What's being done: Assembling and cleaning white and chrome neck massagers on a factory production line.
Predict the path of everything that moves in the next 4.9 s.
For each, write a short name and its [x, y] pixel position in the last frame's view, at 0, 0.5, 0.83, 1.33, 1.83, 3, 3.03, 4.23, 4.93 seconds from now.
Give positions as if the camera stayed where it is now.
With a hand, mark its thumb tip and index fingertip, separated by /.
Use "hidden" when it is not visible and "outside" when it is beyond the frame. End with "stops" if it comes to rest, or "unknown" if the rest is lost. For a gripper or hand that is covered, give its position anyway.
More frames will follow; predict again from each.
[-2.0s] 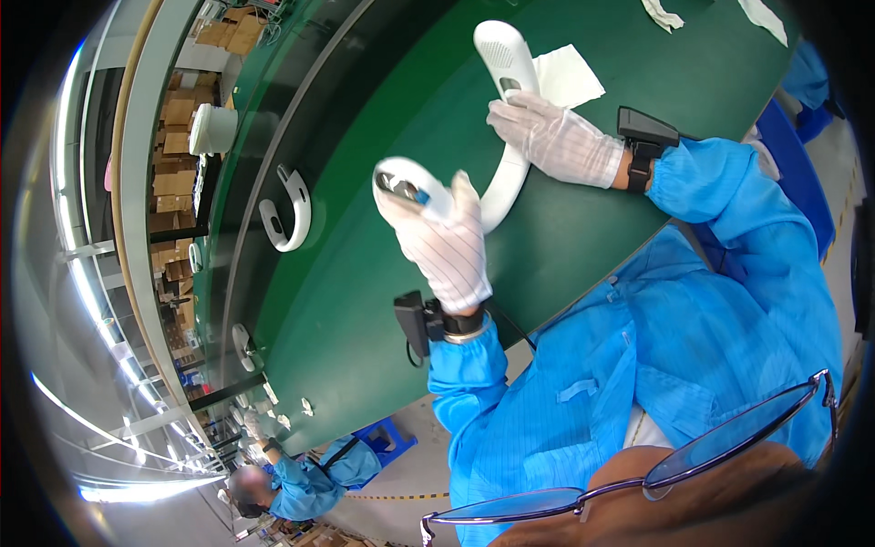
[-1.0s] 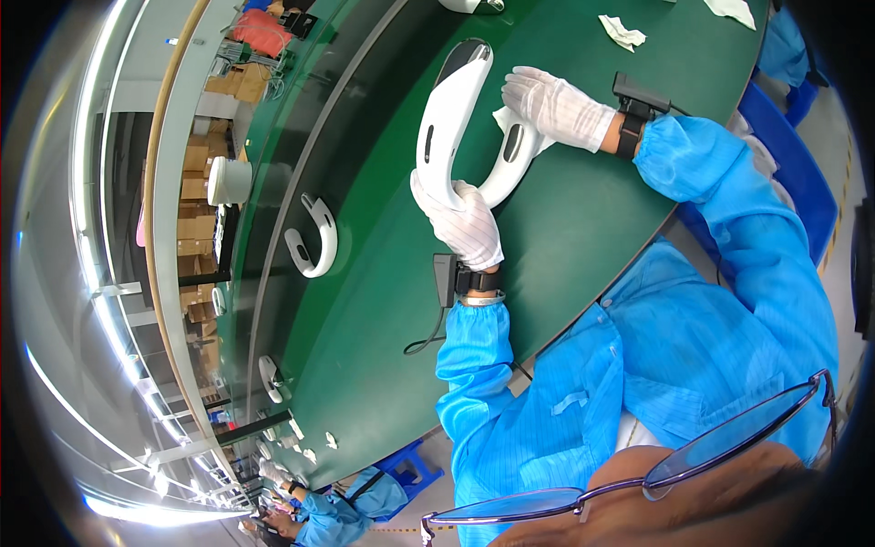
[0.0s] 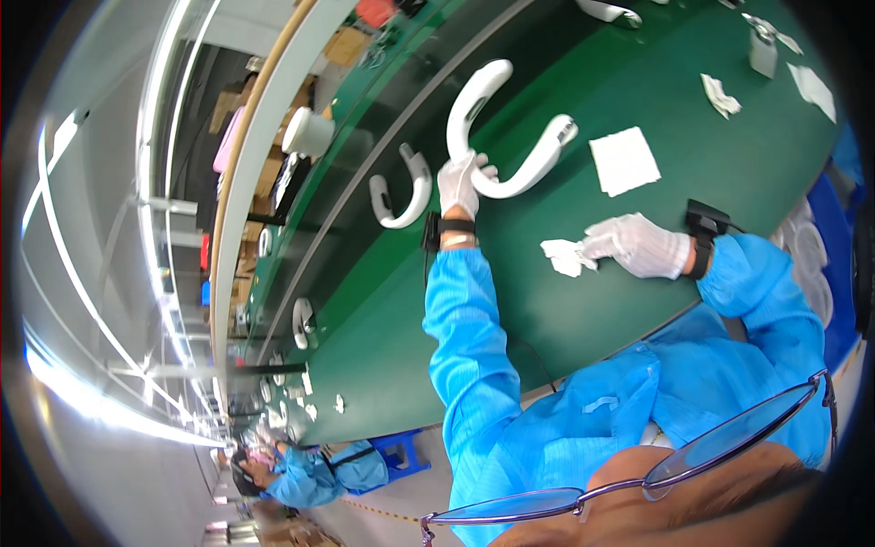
white and chrome neck massager: [489, 178] [469, 89] [494, 73] stops
white and chrome neck massager: [407, 201] [407, 201] [407, 201] [441, 173] [424, 229] [523, 298] [524, 297] [540, 303] [544, 305]
crumpled white wiping cloth: [565, 256] [559, 263] [561, 268] [565, 262] [565, 262] [553, 280] [551, 277] [546, 278] [535, 276]
left hand: [472, 151]/[474, 151] [469, 67]/[461, 57] [481, 47]/[470, 33] [420, 173]/[409, 177] [432, 210]/[415, 207] [537, 319]/[501, 315] [534, 319]/[505, 319] [570, 333]/[548, 334] [569, 335]/[543, 333]
right hand: [610, 256]/[587, 254] [600, 292]/[571, 257] [598, 288]/[574, 255] [594, 287]/[570, 246] [580, 273]/[569, 264] [564, 287]/[550, 277] [564, 280]/[549, 270] [556, 289]/[539, 275] [540, 287]/[532, 282]

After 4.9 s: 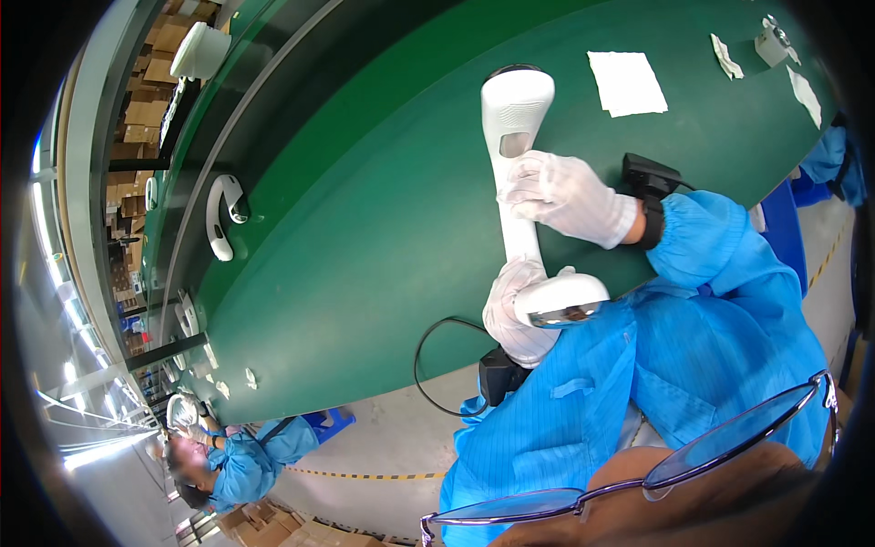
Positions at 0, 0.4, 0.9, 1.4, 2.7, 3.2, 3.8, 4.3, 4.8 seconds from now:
white and chrome neck massager: [520, 230] [518, 222] [514, 229] [511, 226] [466, 247] [490, 232] [469, 245] [469, 252] [476, 244]
crumpled white wiping cloth: [515, 190] [538, 187] [535, 193] [530, 196] [785, 44] [769, 49] [723, 65] [519, 244] [505, 228]
left hand: [561, 268]/[531, 266] [572, 271]/[528, 264] [579, 277]/[539, 273] [574, 274]/[537, 273] [465, 300]/[409, 303] [490, 299]/[426, 296] [481, 297]/[428, 296] [472, 297]/[422, 301] [493, 291]/[426, 294]
right hand: [522, 206]/[511, 198] [542, 201]/[532, 192] [540, 209]/[531, 201] [535, 208]/[517, 195] [779, 45]/[780, 42] unknown

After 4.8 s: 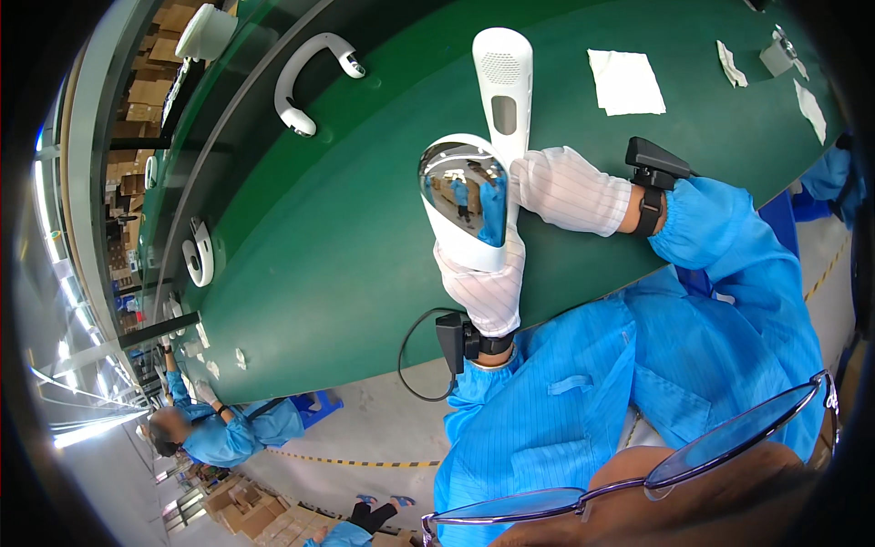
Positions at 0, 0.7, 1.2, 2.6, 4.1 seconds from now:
crumpled white wiping cloth: [520, 174] [520, 182] [516, 187] [508, 181] [492, 147]
left hand: [509, 222]/[451, 221] [496, 228]/[444, 223] [499, 230]/[443, 222] [484, 228]/[444, 218] [490, 216]/[455, 215]
right hand: [530, 189]/[516, 173] [540, 196]/[529, 181] [537, 194]/[534, 184] [516, 185]/[500, 180] [505, 159]/[506, 154]

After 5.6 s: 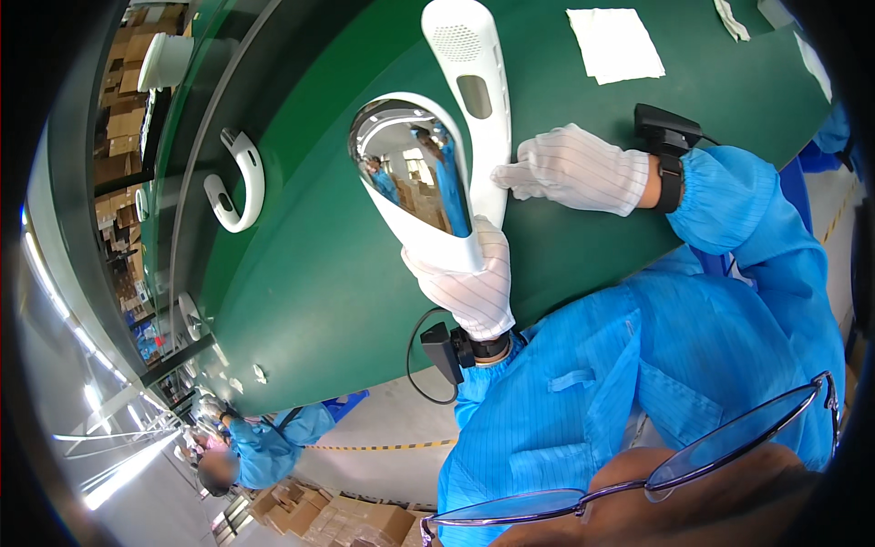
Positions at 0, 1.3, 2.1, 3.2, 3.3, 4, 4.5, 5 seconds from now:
white and chrome neck massager: [472, 171] [467, 175] [462, 165] [525, 199] [514, 209] [527, 205] [514, 200] [543, 200]
crumpled white wiping cloth: [503, 176] [534, 173] hidden [525, 195] [523, 200] [513, 160] [528, 147] [523, 162]
left hand: [470, 221]/[421, 218] [463, 213]/[415, 211] [490, 214]/[424, 211] [607, 240]/[579, 227] [595, 240]/[571, 230] [596, 233]/[581, 222] [587, 232]/[580, 216] [599, 248]/[605, 229]
right hand: [518, 190]/[509, 175] [538, 171]/[518, 166] [494, 168]/[487, 157] [601, 141]/[588, 141] [541, 176]/[530, 173] [506, 182]/[504, 136] [521, 159]/[490, 131] [517, 181]/[506, 136]

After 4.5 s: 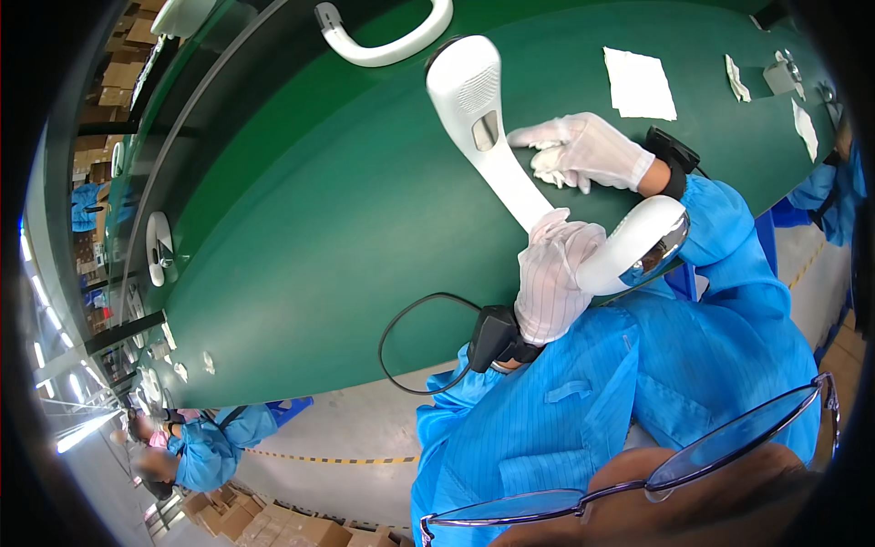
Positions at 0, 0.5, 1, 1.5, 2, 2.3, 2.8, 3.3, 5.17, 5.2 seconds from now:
white and chrome neck massager: [536, 212] [558, 218] [578, 229] [559, 229] [543, 224] [556, 236] [562, 239] [561, 238] [533, 294] [537, 293]
crumpled white wiping cloth: [551, 164] [542, 177] [534, 190] [599, 195] [585, 180] [564, 201] [575, 189] [581, 221] hidden hidden
left hand: [602, 253]/[601, 236] [607, 272]/[617, 253] [610, 296]/[627, 283] [602, 307]/[620, 292] [586, 310]/[594, 287] [601, 315]/[610, 290] [609, 310]/[614, 293] [608, 313]/[618, 290] [544, 263]/[521, 218] [543, 261]/[519, 216]
right hand: [543, 174]/[514, 142] [533, 195]/[528, 149] [568, 167]/[544, 172] [569, 196]/[552, 183] [586, 186]/[563, 158] [555, 213]/[552, 197] [579, 196]/[576, 187] [594, 228]/[575, 216] [572, 252]/[569, 244] [559, 264]/[559, 252]

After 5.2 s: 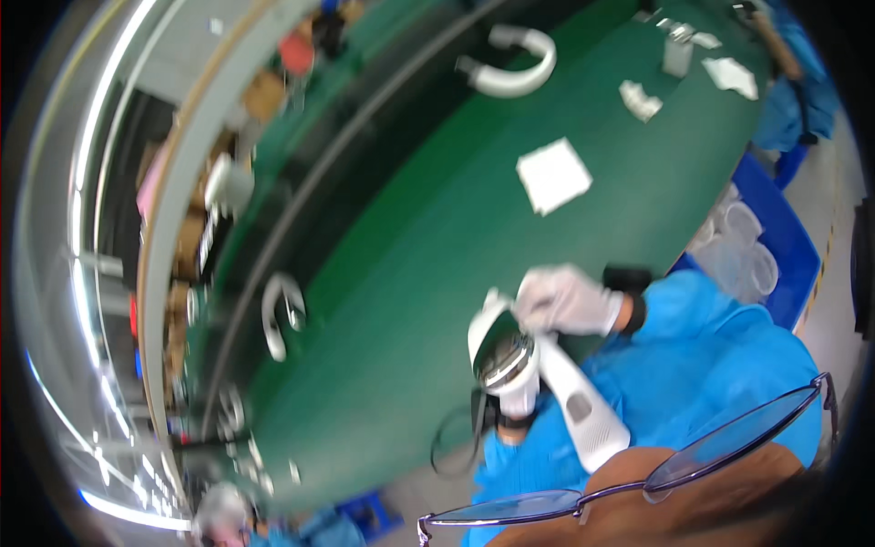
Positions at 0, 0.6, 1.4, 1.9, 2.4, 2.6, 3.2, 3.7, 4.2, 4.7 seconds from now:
white and chrome neck massager: [536, 356] [527, 340] [544, 317] [536, 314] [474, 285] [418, 251] [575, 155] outside hidden outside
crumpled white wiping cloth: hidden hidden [571, 265] [551, 277] [545, 273] [511, 307] [519, 313] [519, 313] [519, 313] hidden
left hand: [534, 330]/[503, 303] [520, 312]/[498, 286] [557, 302]/[529, 269] [538, 295]/[528, 280] [495, 278]/[494, 267] [431, 236]/[442, 229] [498, 174]/[424, 110] [501, 14]/outside unknown
right hand: [527, 324]/[526, 316] [507, 311]/[493, 279] [565, 277]/[550, 230] [544, 280]/[530, 264] [538, 285]/[535, 276] [527, 311]/[509, 296] [677, 83]/[663, 76] unknown

